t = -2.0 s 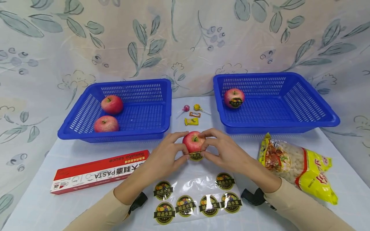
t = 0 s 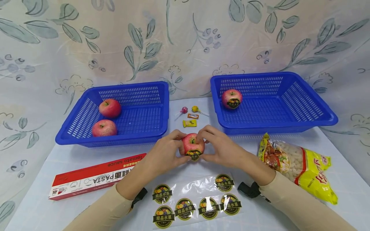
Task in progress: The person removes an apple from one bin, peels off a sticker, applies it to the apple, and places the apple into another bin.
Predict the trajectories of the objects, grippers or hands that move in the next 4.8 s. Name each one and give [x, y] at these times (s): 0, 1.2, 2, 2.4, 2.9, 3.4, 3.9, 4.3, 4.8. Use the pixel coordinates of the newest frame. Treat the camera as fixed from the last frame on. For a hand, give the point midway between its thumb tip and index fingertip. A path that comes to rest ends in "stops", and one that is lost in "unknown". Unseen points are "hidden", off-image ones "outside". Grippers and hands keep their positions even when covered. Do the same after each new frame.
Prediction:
red apple: [193, 145] [202, 149] [241, 133] [250, 108] [255, 84] [256, 84] [254, 95] stops
round black and gold sticker: [194, 154] [203, 158] [248, 142] [257, 115] [259, 89] [257, 88] [255, 99] [256, 101] [257, 102]
left hand: [187, 160] [190, 154] [216, 118] [223, 115] [225, 117] [226, 119] stops
right hand: [200, 151] [204, 151] [244, 134] [254, 109] [258, 85] [258, 83] [256, 95] [257, 96] [261, 92]

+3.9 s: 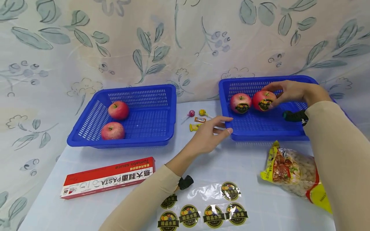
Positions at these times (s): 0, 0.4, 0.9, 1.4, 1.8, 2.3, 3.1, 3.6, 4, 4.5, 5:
red apple: [119, 110] [119, 110] [119, 110] [119, 110] [119, 110] [119, 110] [119, 110] [119, 110] [119, 111] [115, 105] [129, 108]
left hand: [234, 125] [234, 126] [232, 126] [213, 129] [185, 127] [148, 104] [117, 100] [115, 105] [118, 107] [117, 102] [134, 106]
right hand: [267, 99] [268, 100] [272, 96] [263, 92] [234, 100] [195, 115] [164, 130] [167, 127] [168, 126] [169, 126] [173, 124]

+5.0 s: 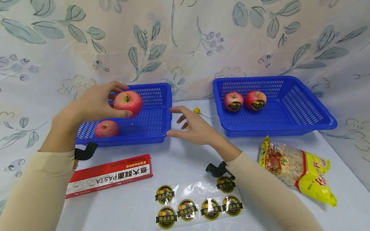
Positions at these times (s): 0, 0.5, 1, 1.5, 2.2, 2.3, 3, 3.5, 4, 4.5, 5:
red apple: [128, 104] [164, 124] [188, 135] [197, 145] stops
round black and gold sticker: [226, 184] [226, 184] [226, 184] [226, 184] [226, 184] [226, 184] [226, 184] [226, 184] [227, 187] [227, 186] [218, 174]
left hand: [132, 102] [165, 124] [188, 136] [196, 145] [195, 147] [194, 146] [201, 173] [211, 182] [213, 184] [213, 184] [209, 179]
right hand: [170, 121] [185, 129] [197, 136] [205, 144] [205, 147] [206, 147] [224, 174] [226, 182] [227, 182] [229, 182] [223, 172]

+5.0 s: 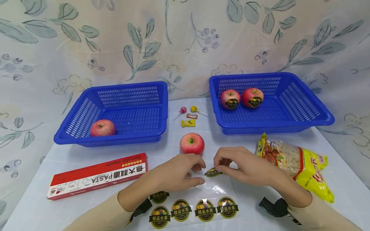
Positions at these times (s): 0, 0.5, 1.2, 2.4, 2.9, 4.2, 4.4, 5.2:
red apple: [192, 145] [192, 145] [192, 145] [191, 143] [191, 143] [201, 146] [210, 149] [242, 113]
round black and gold sticker: [213, 172] [202, 169] [193, 159] [193, 154] [193, 153] [203, 155] [214, 158] [250, 121]
left hand: [205, 177] [194, 172] [186, 163] [185, 155] [187, 153] [186, 144] [193, 139] [222, 121]
right hand: [218, 170] [207, 166] [203, 161] [200, 153] [200, 151] [202, 148] [211, 150] [245, 113]

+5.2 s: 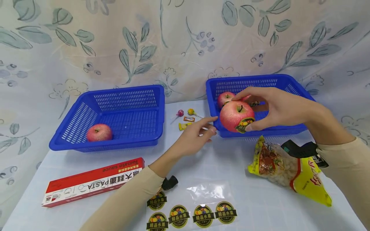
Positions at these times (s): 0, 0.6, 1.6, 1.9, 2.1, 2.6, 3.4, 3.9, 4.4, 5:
red apple: [237, 116] [237, 100] [232, 118] stops
round black and gold sticker: [245, 125] [240, 106] [234, 123] stops
left hand: [218, 124] [219, 125] [218, 125] [218, 126] [212, 129] [164, 129] [110, 120] [99, 120] [103, 129] [104, 125]
right hand: [241, 117] [239, 99] [234, 118] [231, 117] [232, 112] [214, 116] [163, 130] [155, 129] stops

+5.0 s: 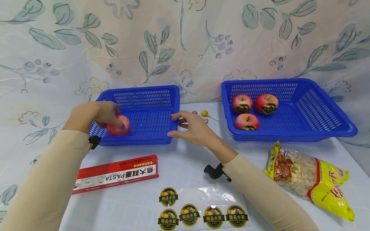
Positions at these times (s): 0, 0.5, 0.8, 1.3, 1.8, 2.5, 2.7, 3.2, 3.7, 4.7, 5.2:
pinkish red apple: [118, 126] [140, 123] [162, 128] [187, 138] [206, 147] [206, 152] stops
round black and gold sticker: [168, 197] [168, 197] [168, 197] [168, 197] [168, 197] [168, 197] [168, 197] [168, 197] [168, 197] [178, 187] [177, 188]
clear plastic sticker sheet: [202, 206] [202, 206] [202, 206] [202, 206] [202, 206] [202, 206] [202, 206] [202, 206] [202, 206] [210, 201] [210, 201]
left hand: [123, 123] [143, 119] [162, 126] [187, 138] [206, 148] [204, 152] [193, 156] [172, 189] [166, 200] [175, 188] [175, 190]
right hand: [171, 127] [177, 123] [185, 127] [198, 139] [215, 146] [215, 151] [219, 148] [207, 163] [192, 177] [183, 184] [181, 184]

